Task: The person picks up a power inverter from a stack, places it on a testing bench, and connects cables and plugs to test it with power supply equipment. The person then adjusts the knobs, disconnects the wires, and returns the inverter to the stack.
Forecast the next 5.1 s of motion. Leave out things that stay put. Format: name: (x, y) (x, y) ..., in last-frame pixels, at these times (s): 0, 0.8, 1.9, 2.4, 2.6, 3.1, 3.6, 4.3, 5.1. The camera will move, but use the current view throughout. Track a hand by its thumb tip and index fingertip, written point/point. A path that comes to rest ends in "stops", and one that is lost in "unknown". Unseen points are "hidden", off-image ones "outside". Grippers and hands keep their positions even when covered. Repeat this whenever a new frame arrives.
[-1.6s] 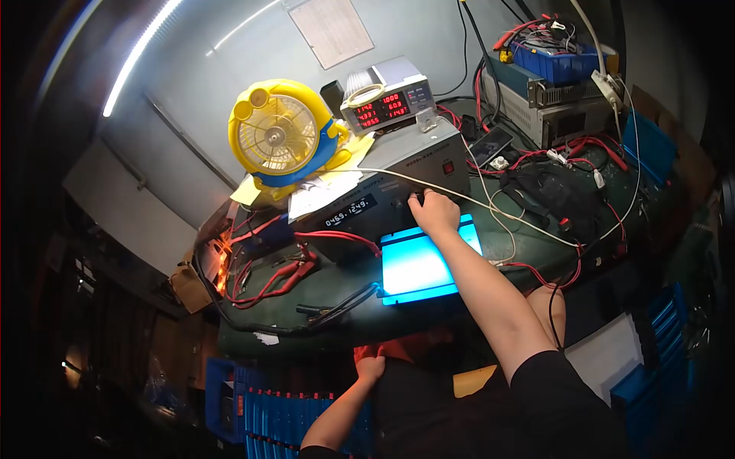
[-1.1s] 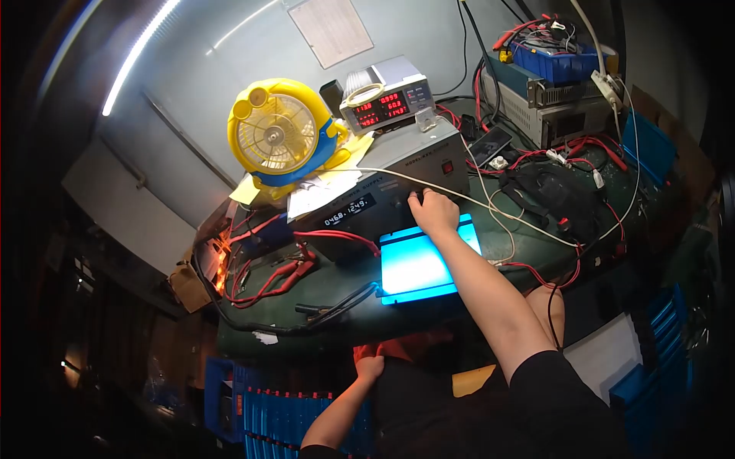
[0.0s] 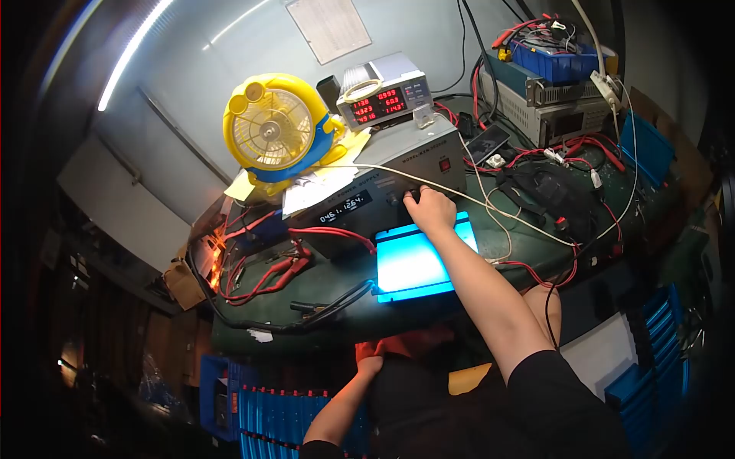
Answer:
left hand: (383, 342)/(375, 332) (391, 339)/(383, 332) (387, 340)/(380, 338) (395, 333)/(384, 334) (396, 331)/(385, 333) (394, 333)/(384, 339) (397, 332)/(389, 328) (390, 353)/(388, 355) (390, 352)/(388, 355)
right hand: (408, 194)/(422, 200) (408, 194)/(423, 200) (556, 231)/(567, 222) (619, 228)/(628, 221) (596, 242)/(597, 232) (619, 255)/(624, 263) (613, 228)/(612, 223) (611, 227)/(607, 226) (507, 272)/(504, 245)

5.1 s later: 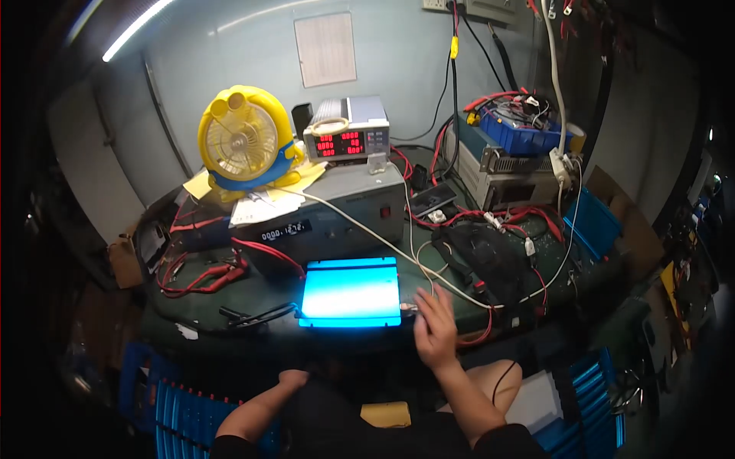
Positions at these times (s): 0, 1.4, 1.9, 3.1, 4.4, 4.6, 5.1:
left hand: (307, 375)/(305, 378) (318, 379)/(314, 377) (313, 376)/(307, 377) (297, 374)/(292, 380) (299, 378)/(293, 383) (295, 377)/(290, 383) (291, 369)/(287, 362)
right hand: (420, 318)/(422, 294) (375, 290)/(394, 263) (371, 293)/(378, 268) (371, 292)/(378, 267) (371, 295)/(378, 267) (371, 294)/(378, 267) (347, 341)/(335, 303)

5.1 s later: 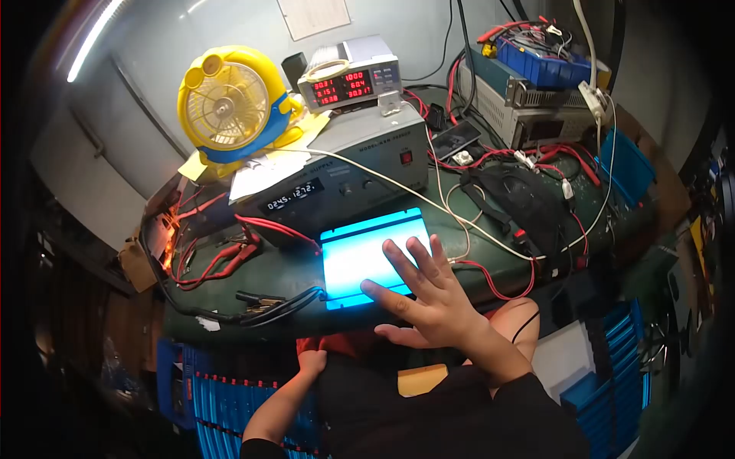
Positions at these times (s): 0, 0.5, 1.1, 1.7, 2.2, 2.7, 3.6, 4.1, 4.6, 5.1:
left hand: (321, 343)/(317, 336) (325, 340)/(315, 328) (325, 339)/(316, 329) (343, 333)/(334, 319) (339, 335)/(331, 323) (337, 336)/(331, 325) (334, 335)/(326, 326) (334, 336)/(325, 326) (339, 335)/(329, 327) (339, 333)/(329, 327)
right hand: (381, 324)/(362, 283) (382, 319)/(371, 285) (376, 324)/(382, 310) (379, 417)/(379, 407) (370, 401)/(384, 381) (384, 419)/(389, 396) (397, 424)/(400, 416) (368, 376)/(375, 373) (375, 367)/(386, 359) (386, 403)/(387, 390)

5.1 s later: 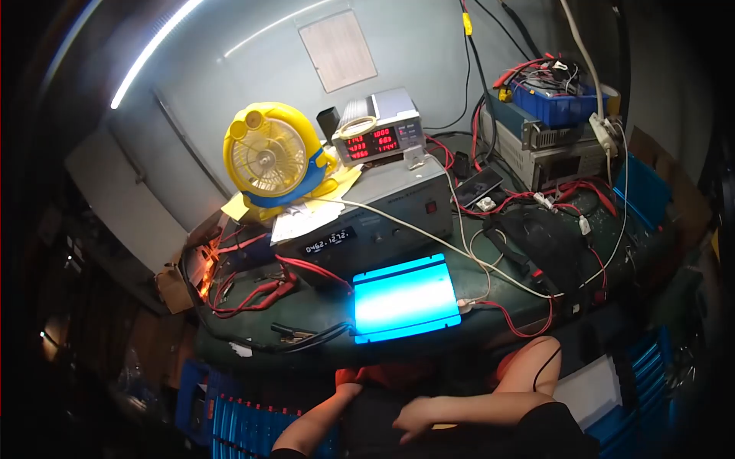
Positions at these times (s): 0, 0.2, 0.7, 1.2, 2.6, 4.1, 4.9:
thin white USB cable: (486, 273) (486, 273) (486, 273) (486, 273) (486, 273) (486, 273) (471, 253)
left hand: (367, 368)/(357, 363) (367, 370)/(358, 367) (366, 368)/(358, 358) (365, 369)/(358, 360) (364, 383)/(360, 379) (366, 370)/(359, 363) (358, 387)/(353, 387)
right hand: (403, 432)/(406, 421) (400, 403)/(401, 399) (392, 391)/(408, 387) (400, 433)/(396, 422) (407, 394)/(401, 392) (437, 292)/(452, 244) (471, 269)/(469, 261)

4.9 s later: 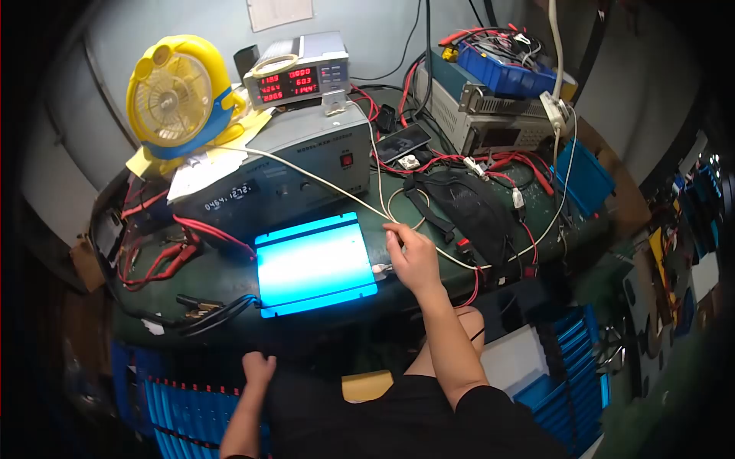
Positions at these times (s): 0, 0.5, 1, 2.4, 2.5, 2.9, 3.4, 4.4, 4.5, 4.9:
blue power inverter: (315, 265) (315, 265) (315, 265) (315, 265) (315, 265) (315, 265) (315, 265) (362, 151) (341, 211) (260, 428)
thick black cable: (220, 316) (220, 316) (220, 316) (218, 313) (216, 316) (227, 279) (221, 321) (218, 338) stops
thick red cable: (216, 232) (216, 232) (216, 232) (216, 232) (216, 232) (200, 214) stops
thin white USB cable: (390, 215) (406, 230) (407, 219) (346, 224) (346, 224) (346, 224) hidden hidden hidden hidden
left hand: (274, 359)/(269, 359) (344, 313)/(329, 278) (336, 311)/(317, 273) (252, 295)/(264, 312) (249, 285)/(260, 301) (251, 244)/(263, 248) (234, 361)/(237, 355) (177, 432)/(178, 428) (169, 435)/(180, 437) (211, 423)/(246, 421)
right hand: (390, 233)/(388, 224) (381, 243)/(379, 238) (402, 241)/(405, 230) (232, 299)/(228, 292) (230, 282)/(224, 277) (235, 245)/(233, 239) (264, 324)/(250, 301) (372, 193)/(373, 163) (345, 227)/(345, 192) (212, 434)/(214, 422)

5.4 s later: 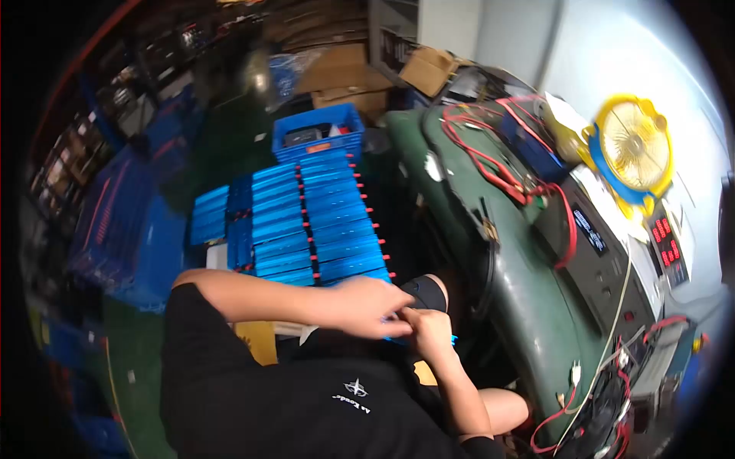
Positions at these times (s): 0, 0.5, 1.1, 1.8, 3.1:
blue power inverter: (404, 341) (387, 321) (196, 242) (215, 305) (208, 277)
left hand: (406, 326)/(407, 301) (378, 305)/(378, 303) (184, 243)/(188, 239) (204, 300)/(205, 301) (197, 271)/(201, 276)
right hand: (396, 321)/(405, 322) (457, 305)/(446, 307) (442, 351)/(436, 352) (459, 357)/(453, 363) unknown

